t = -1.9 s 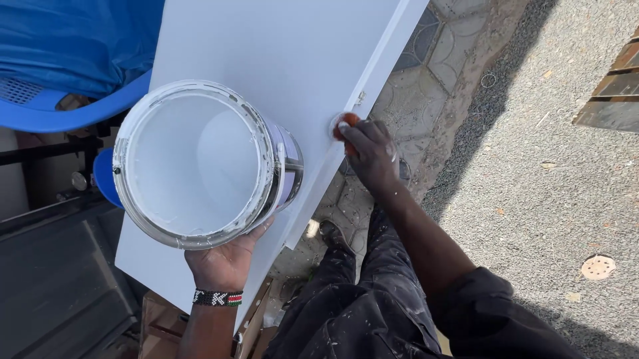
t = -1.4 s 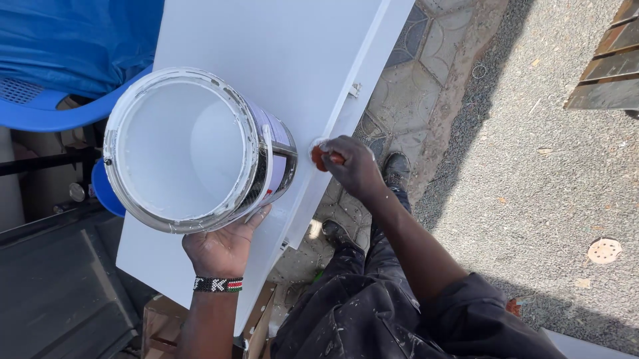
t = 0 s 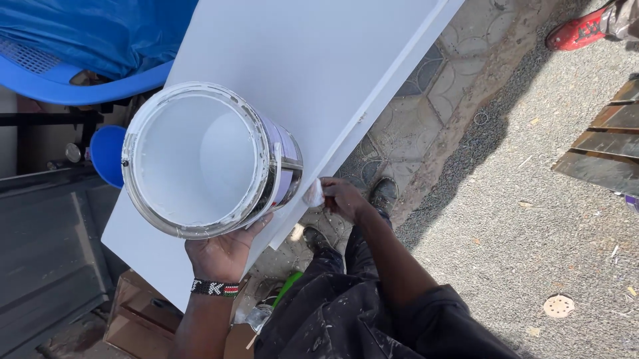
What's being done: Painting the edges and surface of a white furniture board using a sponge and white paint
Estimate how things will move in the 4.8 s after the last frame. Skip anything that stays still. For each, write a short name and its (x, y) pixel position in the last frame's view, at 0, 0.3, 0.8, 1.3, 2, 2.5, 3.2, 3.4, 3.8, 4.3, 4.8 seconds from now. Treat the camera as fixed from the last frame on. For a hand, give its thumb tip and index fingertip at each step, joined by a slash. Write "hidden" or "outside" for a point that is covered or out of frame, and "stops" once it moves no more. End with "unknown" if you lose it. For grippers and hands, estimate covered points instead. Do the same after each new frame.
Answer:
open paint can: (208, 161) (210, 159) (216, 168) (271, 178) (318, 237) (312, 230) (310, 205) (314, 204) (380, 177) (448, 113) (439, 84)
orange paint sponge: (316, 194) (352, 151) (331, 149) (317, 207) (287, 244) (311, 264) (298, 261) (310, 272) (365, 173) (442, 115) (472, 103)
left hand: (202, 219)/(218, 189) (205, 218)/(217, 187) (207, 225)/(212, 199) (237, 228)/(225, 192) (262, 256)/(259, 197) (262, 255)/(242, 197) (268, 242)/(243, 191) (275, 239)/(252, 193) (322, 202)/(290, 151) (386, 153)/(339, 113) (376, 131)/(327, 95)
right hand: (324, 194)/(314, 189) (353, 148)/(350, 151) (332, 148)/(327, 144) (318, 204)/(324, 188) (288, 252)/(294, 230) (321, 265)/(314, 254) (316, 270)/(306, 253) (323, 263)/(311, 257) (368, 184)/(364, 161) (425, 107)/(428, 106) (497, 94)/(471, 82)

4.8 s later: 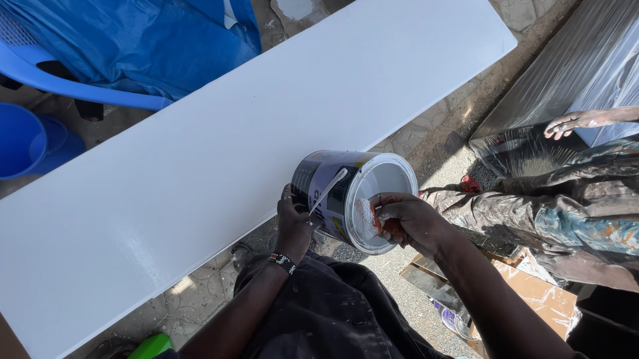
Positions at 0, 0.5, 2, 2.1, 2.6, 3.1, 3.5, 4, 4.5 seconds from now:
open paint can: (354, 201) (350, 198) (358, 195) (355, 194) (353, 194) (351, 197) (346, 193) (285, 159) (253, 140)
orange paint sponge: (368, 217) (366, 204) (369, 196) (374, 197) (375, 215) (374, 210) (369, 221) (353, 194) (293, 202)
left hand: (316, 215)/(289, 182) (314, 216)/(285, 180) (322, 213)/(299, 184) (327, 212)/(301, 181) (326, 214)/(296, 185) (325, 216)/(293, 186) (318, 215)/(294, 194) (262, 196)/(262, 183) (236, 177)/(242, 166)
right hand: (379, 218)/(370, 208) (375, 201)/(366, 200) (375, 191)/(371, 191) (387, 190)/(378, 186) (382, 209)/(374, 202) (382, 206)/(371, 201) (377, 217)/(365, 213) (359, 196)/(357, 189) (290, 211)/(291, 203)

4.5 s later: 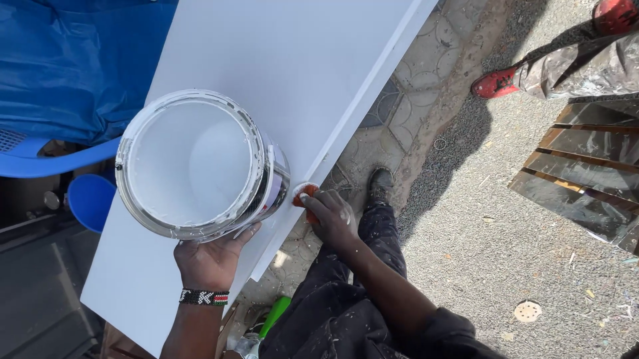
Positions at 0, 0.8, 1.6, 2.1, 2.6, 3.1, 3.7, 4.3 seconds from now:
open paint can: (200, 166) (189, 176) (193, 198) (177, 203) (190, 212) (223, 168) (235, 125) (302, 163)
orange paint sponge: (305, 195) (283, 232) (372, 77) (352, 169) (306, 211) (366, 125) (347, 121) (268, 253)
left hand: (198, 224)/(206, 202) (184, 246)/(193, 204) (188, 257)/(197, 218) (173, 260)/(185, 238) (175, 264)/(184, 233) (211, 215)/(213, 188) (224, 190)/(225, 159) (255, 203)/(244, 170)
right hand: (306, 207)/(302, 199) (284, 239)/(282, 233) (383, 75)/(378, 76) (358, 174)/(359, 168) (311, 211)/(307, 211) (371, 133)/(377, 131) (351, 122)/(361, 122) (256, 268)/(265, 206)

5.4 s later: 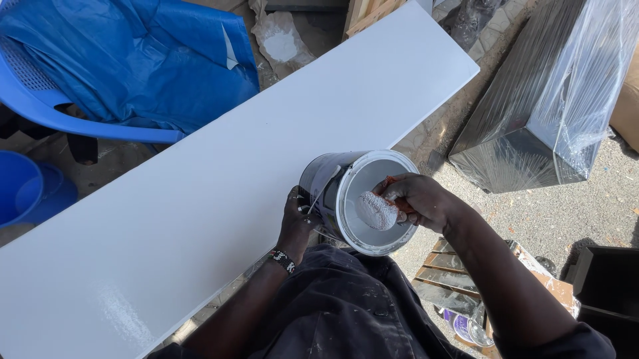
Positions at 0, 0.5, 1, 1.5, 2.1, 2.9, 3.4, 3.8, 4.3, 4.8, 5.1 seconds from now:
open paint can: (359, 201) (360, 201) (369, 193) (348, 166) (326, 117) (333, 117) (324, 115) (324, 130) (337, 123) (329, 115) (325, 124)
orange paint sponge: (379, 208) (383, 216) (379, 201) (439, 169) (367, 169) (422, 119) (334, 181) (400, 128) (435, 114) (344, 185) (369, 162)
left hand: (324, 214)/(307, 183) (333, 216)/(310, 184) (343, 206)/(317, 178) (326, 190)/(310, 176) (324, 137)/(318, 132) (337, 134)/(317, 130) (319, 135)/(312, 131) (326, 148)/(308, 142) (335, 136)/(323, 133) (325, 143)/(313, 139) (315, 154)/(304, 148)
right hand: (386, 197)/(378, 192) (389, 206)/(383, 209) (388, 195)/(380, 195) (451, 172)/(443, 160) (368, 173)/(369, 171) (428, 118)/(425, 118) (330, 192)/(331, 181) (397, 137)/(399, 134) (437, 118)/(442, 115) (350, 186)/(346, 182) (369, 161)/(370, 164)

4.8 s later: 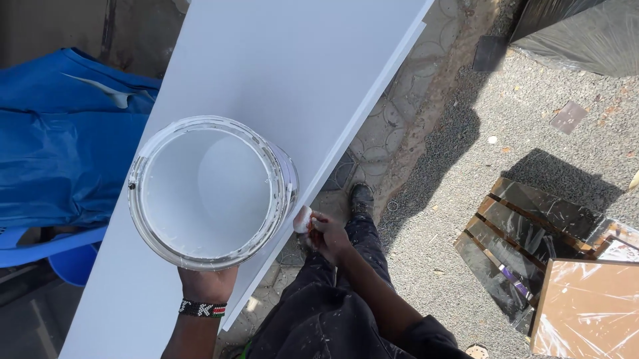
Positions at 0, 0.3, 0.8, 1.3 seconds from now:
open paint can: (212, 192) (222, 193) (237, 195) (285, 208)
orange paint sponge: (304, 220) (324, 187) (355, 142) (399, 258)
left hand: (195, 271)/(198, 244) (198, 277)/(197, 252) (228, 250)/(226, 228) (251, 258)/(240, 223)
right hand: (311, 220)/(307, 213) (324, 184)/(326, 189) (358, 142)/(365, 144) (430, 252)/(406, 247)

